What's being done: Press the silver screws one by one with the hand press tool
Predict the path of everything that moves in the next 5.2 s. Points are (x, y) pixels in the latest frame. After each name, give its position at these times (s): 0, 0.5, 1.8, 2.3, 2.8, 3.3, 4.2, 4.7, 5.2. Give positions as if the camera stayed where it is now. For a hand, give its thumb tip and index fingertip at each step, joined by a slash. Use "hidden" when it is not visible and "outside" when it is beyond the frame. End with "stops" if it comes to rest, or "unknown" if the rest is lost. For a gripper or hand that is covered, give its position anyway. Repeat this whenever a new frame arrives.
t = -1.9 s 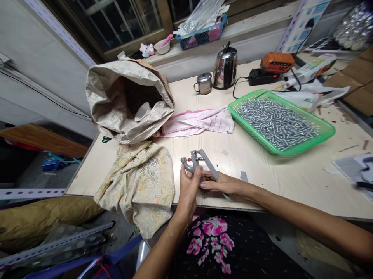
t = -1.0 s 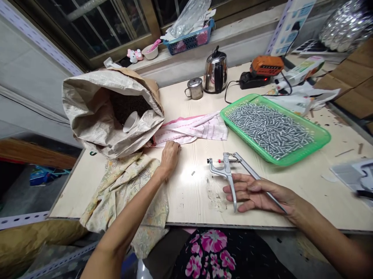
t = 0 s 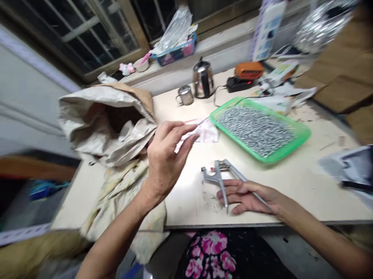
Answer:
grey metal hand press tool: (225, 177) (206, 193) (193, 194) (193, 193) (192, 193) (192, 193) (193, 193) (195, 192) (187, 179)
left hand: (193, 137)/(193, 127) (144, 185)/(145, 186) (179, 189)/(179, 191) (180, 190)/(179, 192) (179, 192)/(180, 194) (180, 192)/(181, 194) (181, 192)/(182, 195) (182, 192)/(181, 192) (204, 185)/(189, 175)
right hand: (236, 195)/(219, 186) (220, 210)/(206, 205) (198, 211)/(189, 198) (204, 209)/(188, 195) (205, 205)/(190, 198) (205, 200)/(189, 192) (201, 203)/(196, 195) (195, 205)/(197, 203) (186, 196)/(189, 200)

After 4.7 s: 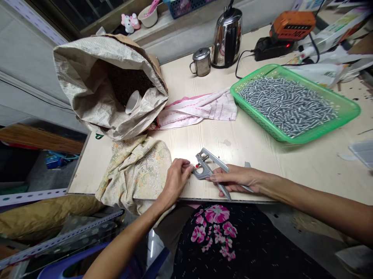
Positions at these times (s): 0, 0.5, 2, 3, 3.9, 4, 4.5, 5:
grey metal hand press tool: (210, 167) (201, 154) (212, 166) (212, 170) (206, 174) stops
small silver screw: hidden hidden hidden hidden hidden (166, 158) (191, 166) (192, 169)
left hand: (193, 167)/(192, 168) (222, 161)/(202, 151) (194, 161)/(195, 163) (197, 113)/(194, 103) (155, 155)/(157, 157) (164, 158)/(166, 158) (191, 166)/(192, 168) (193, 170)/(194, 173)
right hand: (210, 179)/(210, 178) (198, 171)/(200, 175) (223, 186)/(207, 173) (229, 187)/(210, 179) (222, 194)/(207, 184) (221, 191)/(209, 182) (220, 189)/(207, 184) (221, 184)/(212, 178)

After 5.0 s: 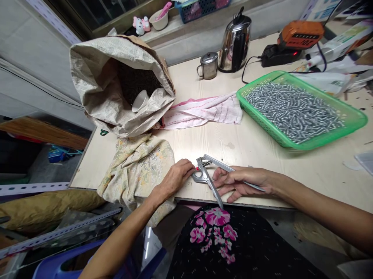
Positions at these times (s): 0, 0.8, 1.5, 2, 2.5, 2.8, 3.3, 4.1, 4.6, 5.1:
grey metal hand press tool: (209, 172) (208, 171) (207, 172) (211, 166) (214, 156) (205, 165) (203, 166) (205, 167) (202, 172) (202, 171)
left hand: (196, 170)/(196, 173) (194, 171)/(192, 173) (193, 170)/(193, 173) (192, 165)/(191, 167) (195, 168)/(202, 172) (189, 166)/(186, 160) (188, 160)/(190, 163) (168, 145)/(169, 148) (155, 149)/(157, 150) (185, 169)/(187, 167)
right hand: (224, 186)/(216, 179) (218, 184)/(217, 179) (214, 183)/(205, 180) (210, 179)/(212, 180) (206, 164)/(214, 171) (206, 169)/(204, 176) (213, 181)/(202, 178) (215, 180)/(204, 177) (215, 186)/(202, 182) (215, 191)/(200, 183)

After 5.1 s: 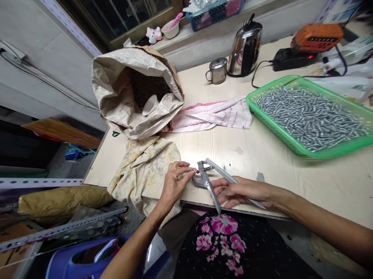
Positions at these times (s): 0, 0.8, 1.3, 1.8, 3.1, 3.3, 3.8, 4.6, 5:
grey metal hand press tool: (210, 175) (209, 178) (207, 177) (206, 177) (205, 181) (204, 179) (206, 172) (208, 161) (208, 158)
left hand: (192, 172)/(194, 170) (194, 175)/(196, 176) (192, 174)/(194, 176) (190, 175)/(191, 177) (188, 176)/(190, 179) (189, 175)/(190, 178) (196, 173)/(188, 166) (225, 169)/(182, 149) (201, 161)/(191, 149)
right hand: (222, 197)/(207, 187) (221, 194)/(205, 187) (221, 190)/(216, 184) (219, 189)/(215, 183) (214, 187)/(207, 182) (211, 189)/(205, 181) (205, 192)/(200, 181) (203, 172)/(208, 179) (205, 173)/(206, 178)

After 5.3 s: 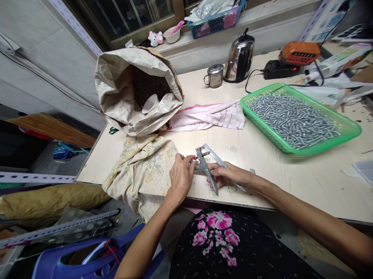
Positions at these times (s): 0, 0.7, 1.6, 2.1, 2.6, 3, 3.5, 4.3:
grey metal hand press tool: (207, 162) (215, 172) (209, 173) (205, 173) (204, 175) stops
small silver screw: hidden hidden hidden hidden (181, 162) (185, 164) (190, 168) (189, 171)
left hand: (194, 162)/(194, 157) (262, 110)/(251, 92) (164, 150)/(164, 151) (165, 144)/(165, 146) (181, 162)/(177, 163) (185, 164)/(185, 166) (191, 168)/(191, 168) (189, 173)/(190, 172)
right hand: (210, 176)/(203, 174) (217, 178)/(208, 176) (220, 186)/(207, 181) (214, 189)/(202, 182) (213, 188)/(201, 182) (211, 189)/(200, 183) stops

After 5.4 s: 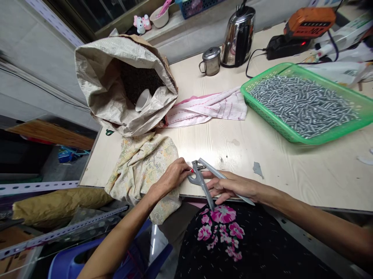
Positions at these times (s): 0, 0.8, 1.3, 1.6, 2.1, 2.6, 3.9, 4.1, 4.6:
grey metal hand press tool: (203, 174) (202, 171) (204, 169) (205, 168) (205, 167) (207, 165) (195, 160) (199, 156) (201, 155)
left hand: (192, 171)/(192, 174) (190, 170)/(188, 176) (190, 169)/(190, 176) (192, 168)/(193, 174) (190, 168)/(190, 176) (193, 168)/(197, 171) (209, 164)/(187, 152) (215, 163)/(193, 150) (218, 158)/(197, 153)
right hand: (209, 186)/(199, 175) (210, 180)/(207, 176) (218, 176)/(212, 170) (217, 170)/(210, 168) (222, 165)/(210, 167) (221, 166)/(212, 166) (195, 180)/(194, 171) (202, 173)/(197, 172) (201, 169)/(201, 171)

